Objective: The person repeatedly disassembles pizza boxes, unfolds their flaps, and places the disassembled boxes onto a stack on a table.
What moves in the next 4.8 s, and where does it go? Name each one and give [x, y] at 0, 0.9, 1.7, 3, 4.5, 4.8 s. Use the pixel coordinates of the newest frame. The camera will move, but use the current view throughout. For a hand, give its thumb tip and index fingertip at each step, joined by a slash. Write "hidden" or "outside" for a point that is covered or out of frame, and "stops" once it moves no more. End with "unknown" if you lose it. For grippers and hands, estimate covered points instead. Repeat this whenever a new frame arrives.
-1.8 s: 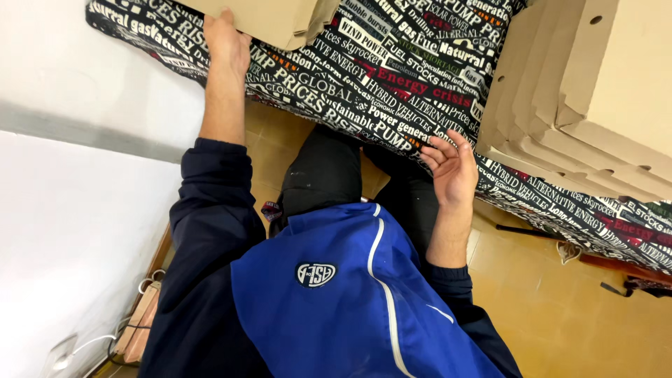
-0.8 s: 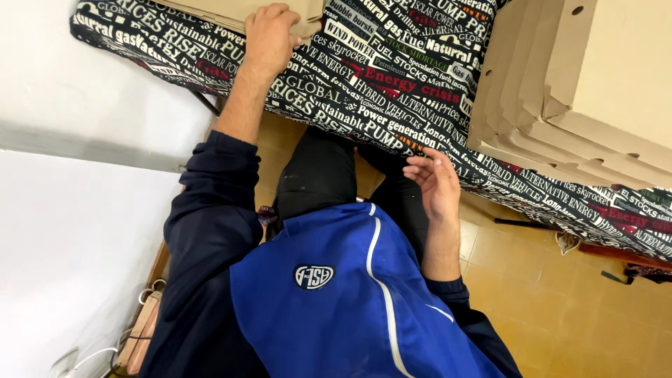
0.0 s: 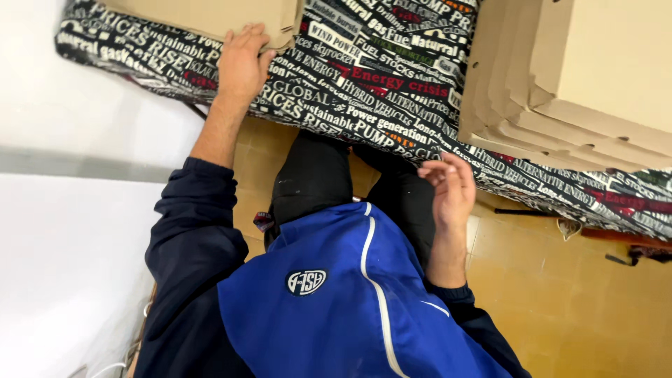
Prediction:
brown cardboard pizza box: [205, 15] [173, 13] stops
brown cardboard pizza box: [613, 63] [626, 74] [511, 63] [327, 62] [348, 66] [343, 73]
left hand: [271, 50]/[269, 39] [425, 100]/[433, 62] [397, 112]/[381, 69] [246, 145]/[218, 128] [268, 96]/[261, 81] [255, 110]/[242, 94]
right hand: [450, 168]/[444, 156] outside [554, 166]/[571, 148] [416, 149]/[443, 132] [414, 140]/[424, 129] [409, 140]/[424, 126]

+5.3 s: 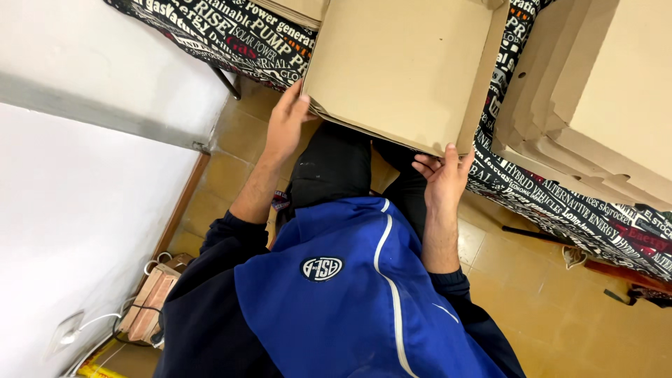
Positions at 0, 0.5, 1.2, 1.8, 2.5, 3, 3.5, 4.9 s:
brown cardboard pizza box: [399, 68] [402, 68] [400, 79] [376, 90] [383, 59] [380, 82] [382, 73] [379, 69]
left hand: [304, 96]/[301, 80] [301, 103]/[300, 84] [307, 69]/[324, 65] [283, 77]/[285, 69] [386, 142]/[381, 138] [287, 79]/[301, 67] [267, 45]/[255, 14] [305, 77]/[312, 82]
right hand: [453, 149]/[471, 142] [458, 148]/[476, 141] [443, 164]/[466, 154] [463, 166]/[471, 148] [400, 162]/[399, 134] [413, 161]/[416, 150] [454, 130]/[471, 110] [440, 144]/[439, 126]

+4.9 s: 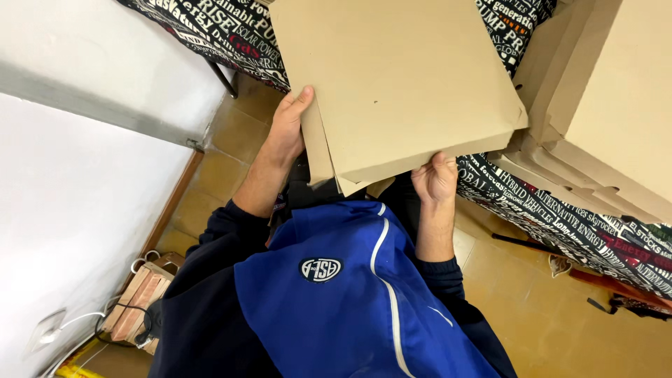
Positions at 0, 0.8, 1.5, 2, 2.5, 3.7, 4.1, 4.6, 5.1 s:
brown cardboard pizza box: [394, 79] outside outside stops
brown cardboard pizza box: [624, 94] [624, 94] [624, 94] [624, 94] [654, 122] [606, 110] [433, 40] [354, 47] [360, 63]
left hand: [312, 80]/[318, 86] outside [312, 16]/[309, 29] [516, 149]/[528, 107] [507, 130]/[517, 97] [390, 108]/[396, 54] [198, 62]/outside [240, 85]/[234, 42] [265, 109]/[257, 70]
right hand: [440, 152]/[440, 135] [413, 179]/[404, 167] [431, 187]/[425, 178] outside [601, 221]/[636, 210] [663, 237]/outside [529, 164]/[525, 158] [432, 150]/[432, 141] [431, 150]/[430, 135]

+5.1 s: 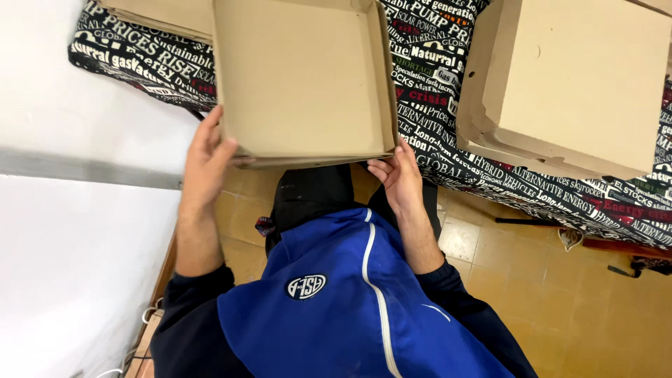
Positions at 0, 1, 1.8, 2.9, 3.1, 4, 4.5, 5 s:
brown cardboard pizza box: [304, 82] [315, 90] [355, 88] [354, 86] [353, 87] [349, 89] [353, 90] [362, 87]
left hand: [231, 140]/[216, 106] [241, 122]/[254, 134] [290, 136]/[285, 116] [280, 118]/[270, 111] [264, 122]/[264, 107] [267, 115]/[271, 104] [281, 127]/[282, 107] [284, 120]/[289, 111]
right hand: [401, 148]/[398, 135] [403, 146]/[418, 140] [440, 154]/[440, 151] [427, 153]/[425, 155] [430, 152]/[427, 157] [433, 154]/[433, 153] [432, 153]/[432, 154] [438, 156]/[440, 153]

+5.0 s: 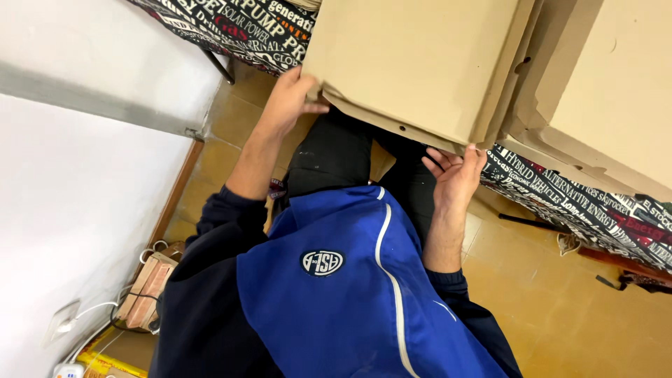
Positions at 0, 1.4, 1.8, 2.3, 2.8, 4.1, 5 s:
brown cardboard pizza box: [415, 58] [417, 58] [417, 65] [424, 65] [424, 67] [417, 66] [417, 71]
left hand: [316, 81]/[322, 71] [315, 48]/[315, 44] [325, 59]/[313, 73] [328, 56]/[339, 35] [319, 68]/[337, 47] [317, 101]/[315, 98] [330, 105]/[333, 106]
right hand: [473, 146]/[474, 143] [496, 151]/[476, 143] [478, 147]/[473, 146] [462, 152]/[471, 148] [465, 152]/[473, 144] [466, 147]/[471, 146] [472, 148]/[481, 144]

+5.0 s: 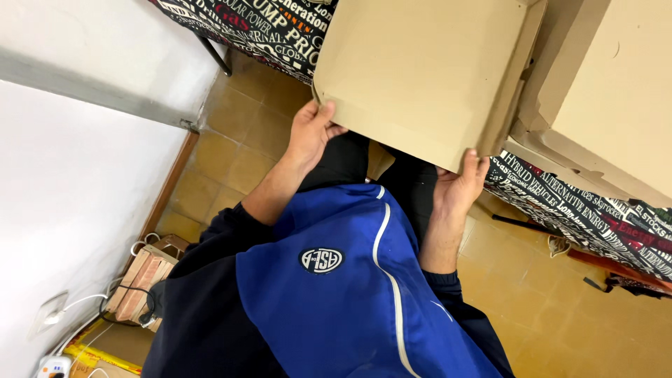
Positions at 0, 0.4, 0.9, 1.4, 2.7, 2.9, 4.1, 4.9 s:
brown cardboard pizza box: [422, 71] [431, 83] [426, 89] [393, 21] [388, 79] [389, 78] [406, 65] outside
left hand: [333, 102]/[336, 103] [339, 142]/[349, 133] [308, 41]/[321, 30] [360, 75]/[383, 83] [268, 47]/[264, 39] [249, 51]/[254, 69] [324, 85]/[322, 67] outside
right hand: [474, 151]/[483, 147] [420, 149]/[430, 140] [402, 183]/[414, 165] [432, 146]/[419, 98] [444, 127]/[446, 112] [451, 125]/[455, 127] [458, 139]/[459, 116] [438, 160]/[426, 142]

